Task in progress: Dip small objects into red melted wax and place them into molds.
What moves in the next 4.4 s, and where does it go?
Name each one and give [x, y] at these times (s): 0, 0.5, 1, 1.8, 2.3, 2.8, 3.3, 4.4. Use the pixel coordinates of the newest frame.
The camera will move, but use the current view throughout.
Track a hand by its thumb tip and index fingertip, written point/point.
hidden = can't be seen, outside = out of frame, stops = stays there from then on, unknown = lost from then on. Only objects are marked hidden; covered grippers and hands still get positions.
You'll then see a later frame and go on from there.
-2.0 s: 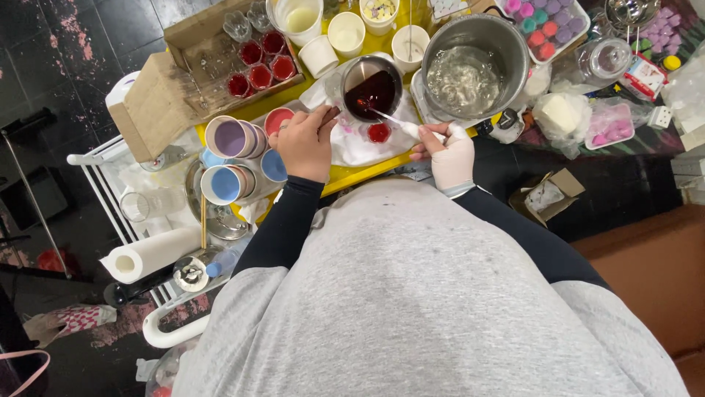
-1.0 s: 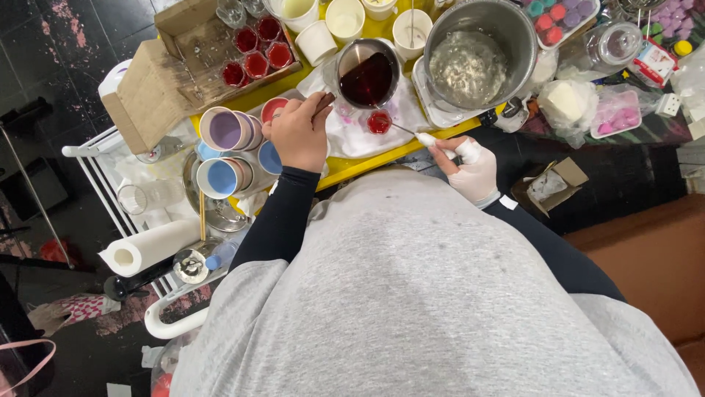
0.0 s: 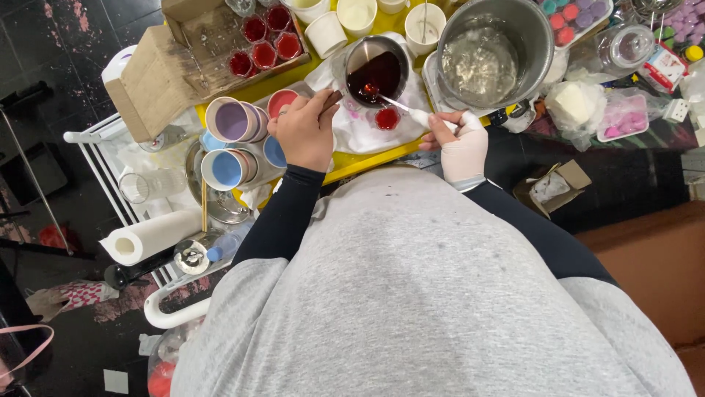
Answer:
long metal spoon with white handle: [414, 114] [432, 128] [428, 137] [425, 105] [415, 110] [437, 127] [429, 133] [411, 111]
right hand: [435, 117]/[436, 117] [461, 134]/[463, 134] [443, 152]/[450, 145] [441, 118]/[448, 116] [440, 113]/[441, 114] [467, 134]/[471, 135] [442, 150]/[449, 145] [436, 113]/[439, 112]

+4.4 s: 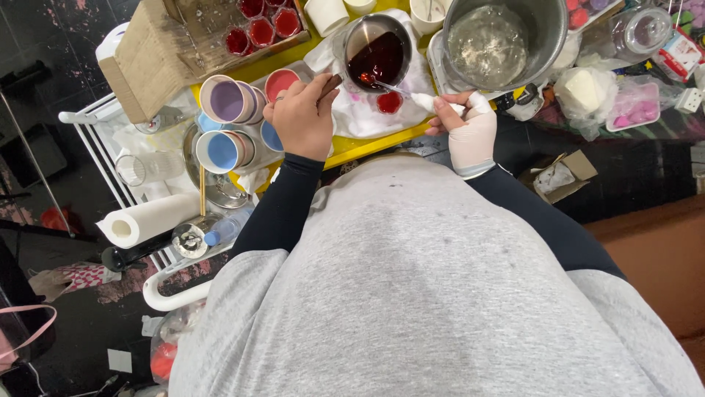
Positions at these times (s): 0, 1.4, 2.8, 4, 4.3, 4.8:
long metal spoon with white handle: [414, 97] [428, 95] [438, 121] [435, 102] [438, 122] [441, 118]
right hand: [441, 100]/[444, 99] [442, 113]/[452, 108] [451, 140]/[458, 136] [467, 111]/[471, 112] [466, 133]/[471, 131] [459, 140]/[467, 135]

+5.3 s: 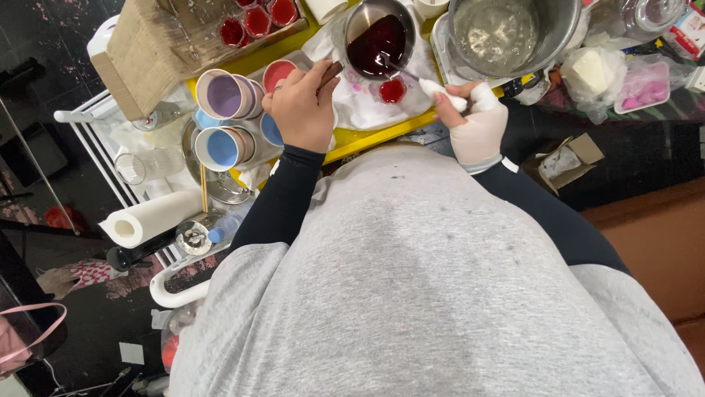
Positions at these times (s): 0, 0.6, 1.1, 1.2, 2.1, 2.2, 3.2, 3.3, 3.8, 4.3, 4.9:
long metal spoon with white handle: [422, 83] [426, 86] [441, 109] [436, 112] [448, 87] [435, 75] [430, 87] [437, 93] [434, 111] [437, 80] [408, 81]
right hand: [437, 96]/[447, 92] [457, 92]/[462, 91] [462, 124]/[470, 120] [453, 130]/[462, 125] [479, 99]/[486, 97] [453, 93]/[462, 88] [462, 94]/[467, 93] [471, 101]/[475, 101] [449, 130]/[456, 124] [455, 105]/[467, 94] [428, 90]/[434, 84]

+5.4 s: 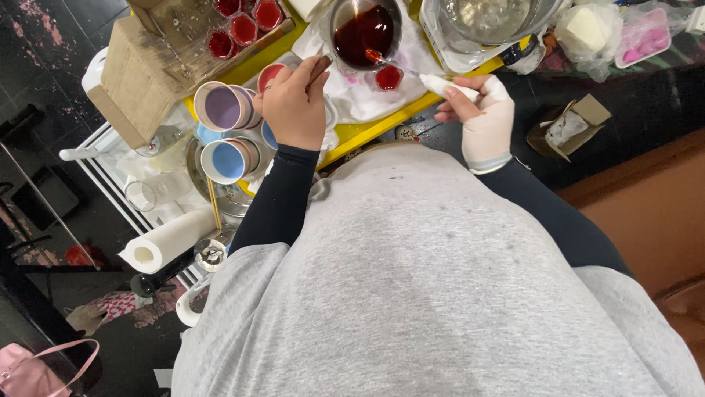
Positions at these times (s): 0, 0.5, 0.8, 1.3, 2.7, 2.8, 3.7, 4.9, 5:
long metal spoon with white handle: [422, 77] [434, 93] [433, 96] [426, 64] [436, 96] [433, 99] [400, 67] [435, 90] [439, 83]
right hand: [453, 87]/[457, 82] [459, 108]/[463, 100] [453, 118]/[457, 112] [454, 77]/[461, 70] [458, 112]/[464, 105] [457, 116]/[461, 111] [426, 69]/[430, 64] [463, 102]/[469, 94] [470, 90]/[476, 84]

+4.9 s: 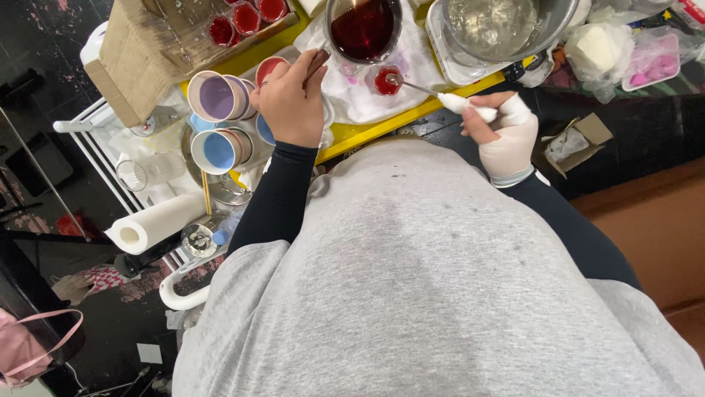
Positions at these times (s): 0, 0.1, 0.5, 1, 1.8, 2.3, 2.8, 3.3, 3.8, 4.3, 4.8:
long metal spoon with white handle: [439, 96] [444, 89] [408, 63] [414, 72] [435, 93] [408, 60] [412, 70] [433, 95] [439, 73] [399, 67] [430, 82]
right hand: [466, 110]/[474, 102] [474, 99]/[481, 93] [426, 80]/[433, 73] [447, 80]/[451, 74] [458, 114]/[463, 107] [426, 75]/[434, 67] [445, 78]/[449, 72] [460, 110]/[465, 103] [464, 99]/[472, 89] [420, 76]/[426, 70] [463, 94]/[467, 89]

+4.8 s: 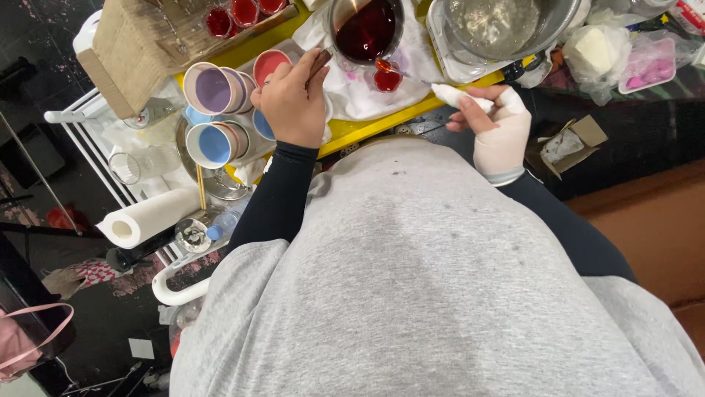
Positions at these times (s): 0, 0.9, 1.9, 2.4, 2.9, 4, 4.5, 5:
long metal spoon with white handle: [433, 86] [436, 78] [439, 83] [431, 97] [425, 63] [430, 91] [436, 61] [400, 61]
right hand: [467, 98]/[470, 93] [460, 106]/[469, 96] [472, 95]/[475, 89] [453, 119]/[458, 109] [447, 82]/[455, 71] [452, 109]/[458, 100] [464, 85]/[470, 75] [426, 66]/[429, 60]

